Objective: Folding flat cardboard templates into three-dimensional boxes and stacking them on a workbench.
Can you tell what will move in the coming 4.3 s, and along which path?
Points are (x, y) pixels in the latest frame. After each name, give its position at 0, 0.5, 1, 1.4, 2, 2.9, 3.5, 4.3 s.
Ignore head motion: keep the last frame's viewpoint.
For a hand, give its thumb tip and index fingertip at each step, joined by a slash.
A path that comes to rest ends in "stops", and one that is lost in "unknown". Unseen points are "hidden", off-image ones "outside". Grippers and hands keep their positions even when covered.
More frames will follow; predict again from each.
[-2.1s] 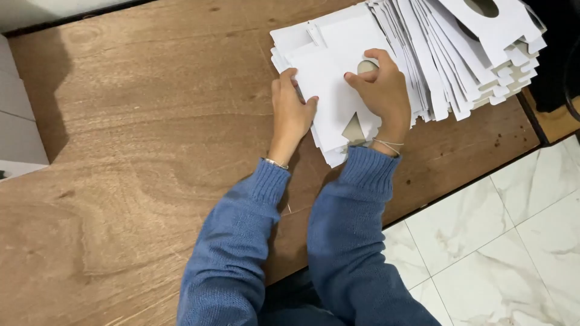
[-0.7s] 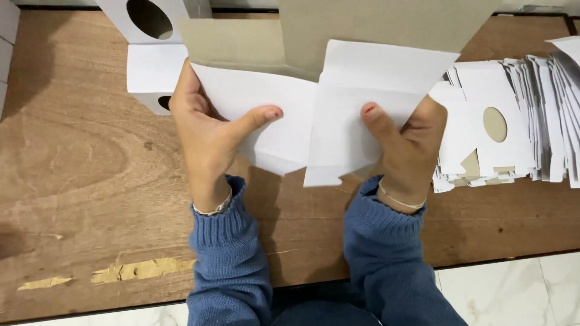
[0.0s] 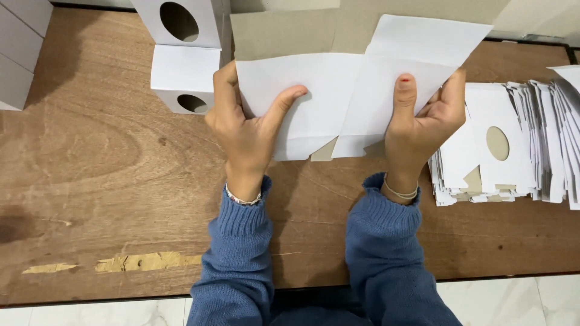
white cardboard box template with oval window: (349, 86) (357, 88) (351, 82) (376, 76) (372, 87) (358, 95) (364, 126) (377, 122)
left hand: (300, 87)/(247, 66) (272, 81)/(255, 106) (254, 70)/(263, 92) (304, 97)/(288, 110) (258, 83)/(271, 101) (242, 84)/(249, 94) (271, 189)/(332, 83) (329, 162)/(353, 100)
right hand: (409, 70)/(420, 75) (417, 72)/(430, 69) (444, 71)/(435, 83) (470, 64)/(460, 72) (466, 75)/(459, 85) (457, 85)/(451, 123) (468, 78)/(447, 105) (443, 161)/(392, 103)

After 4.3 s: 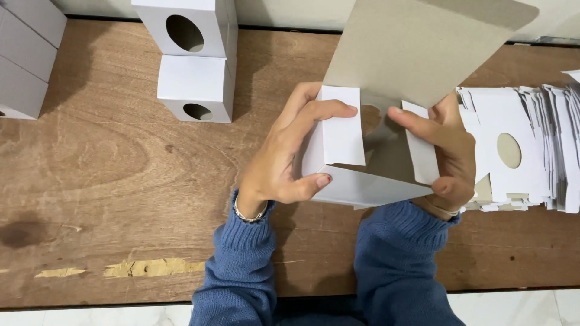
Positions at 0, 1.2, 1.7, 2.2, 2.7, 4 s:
white cardboard box template with oval window: (376, 136) (352, 152) (331, 146) (327, 150) (334, 160) (377, 77)
left hand: (327, 177)/(352, 113) (340, 172)/(322, 87) (322, 159)/(297, 76) (335, 174)/(317, 92) (351, 187)/(342, 109) (288, 110)/(252, 86)
right hand: (443, 177)/(393, 116) (432, 144)/(425, 138) (383, 165)/(399, 161) (358, 171)/(349, 149) (357, 191)/(357, 159) (422, 116)/(467, 69)

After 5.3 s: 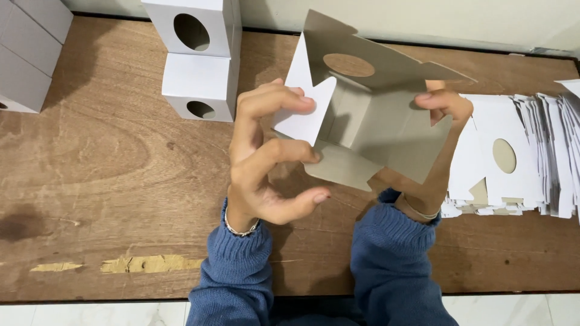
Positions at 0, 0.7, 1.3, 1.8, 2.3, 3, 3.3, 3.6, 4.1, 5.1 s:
white cardboard box template with oval window: (370, 109) (346, 164) (307, 109) (325, 106) (336, 101) (333, 85) (344, 88) (333, 98) (308, 103) (343, 100)
left hand: (326, 192)/(318, 159) (335, 177)/(333, 119) (322, 128)/(294, 94) (311, 113)/(287, 95) (308, 116)/(278, 91) (329, 138)/(286, 122) (336, 140)/(292, 115) (331, 134)/(310, 105) (326, 133)/(323, 112) (327, 162)/(294, 144)
right hand: (374, 161)/(428, 103) (377, 172)/(368, 129) (351, 139)/(369, 133) (324, 182)/(380, 96) (382, 153)/(402, 141) (356, 130)/(376, 147) (353, 123)/(421, 120) (362, 130)/(435, 91) (358, 123)/(330, 108) (405, 178)/(441, 58)

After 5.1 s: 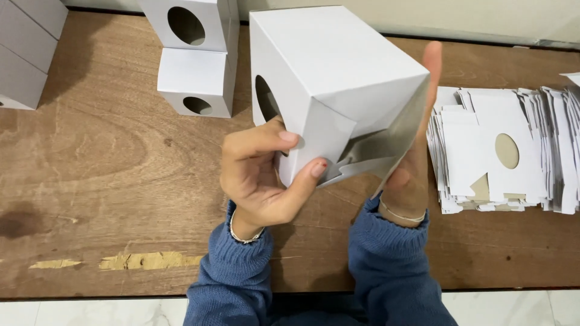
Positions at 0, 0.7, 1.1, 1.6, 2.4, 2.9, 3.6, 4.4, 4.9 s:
white cardboard box template with oval window: (335, 95) (344, 97) (352, 90) (324, 85) (195, 44) (201, 50) (198, 51) (189, 49) (196, 54)
left hand: (319, 160)/(285, 142) (340, 159)/(309, 128) (331, 155)/(290, 91) (296, 138)/(338, 86) (127, 92)/(124, 77) (163, 92)/(155, 80) stops
right hand: (398, 176)/(439, 51) (355, 128)/(403, 64) (372, 131)/(414, 56) (376, 129)/(387, 60) (209, 91)/(218, 52) (218, 96)/(224, 59) (213, 97)/(223, 70) (212, 95)/(220, 74) (216, 95)/(224, 75)

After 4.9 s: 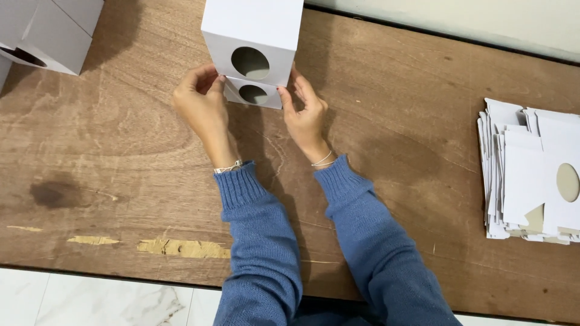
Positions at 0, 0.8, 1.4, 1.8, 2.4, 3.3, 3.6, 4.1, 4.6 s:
white cardboard box template with oval window: (254, 36) (252, 38) (251, 35) (249, 34) (237, 31) stops
white cardboard box template with oval window: (547, 177) (547, 177) (547, 177) (547, 177) (547, 177) (541, 170) (550, 172) outside (514, 141)
left hand: (224, 79)/(216, 67) (222, 78)/(217, 67) (223, 75)/(217, 66) (222, 76)/(214, 65) (215, 78)/(202, 63) (504, 175)/(502, 156) (509, 175)/(495, 146) outside (456, 151)/(411, 48)
right hand: (279, 88)/(292, 67) (278, 93)/(293, 70) (280, 88)/(292, 64) (280, 86)/(289, 72) (284, 91)/(305, 68) (552, 161)/(573, 159) (567, 164)/outside outside (525, 175)/(547, 141)

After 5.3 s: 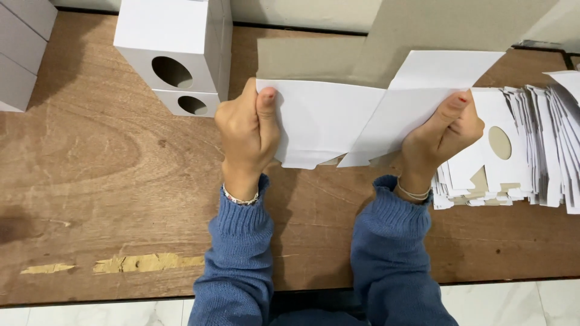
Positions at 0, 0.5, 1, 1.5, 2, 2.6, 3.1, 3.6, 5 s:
white cardboard box template with oval window: (367, 100) (384, 108) (385, 111) (370, 115) (349, 138) (335, 140) (336, 140) (336, 140) (374, 54)
left hand: (265, 95)/(269, 112) (293, 169)/(323, 74) (362, 159)/(352, 79) (351, 179)/(348, 110) (349, 165)/(343, 109) (335, 150)/(316, 83) (333, 136)/(322, 77) (321, 131)/(327, 74) (295, 91)/(269, 68)
right hand: (467, 97)/(444, 130) (490, 103)/(434, 91) (479, 175)/(420, 97) (385, 127)/(454, 94) (433, 192)/(385, 152) (378, 148)/(371, 135) (386, 146)/(370, 133) (357, 173)/(360, 130) (396, 117)/(467, 58)

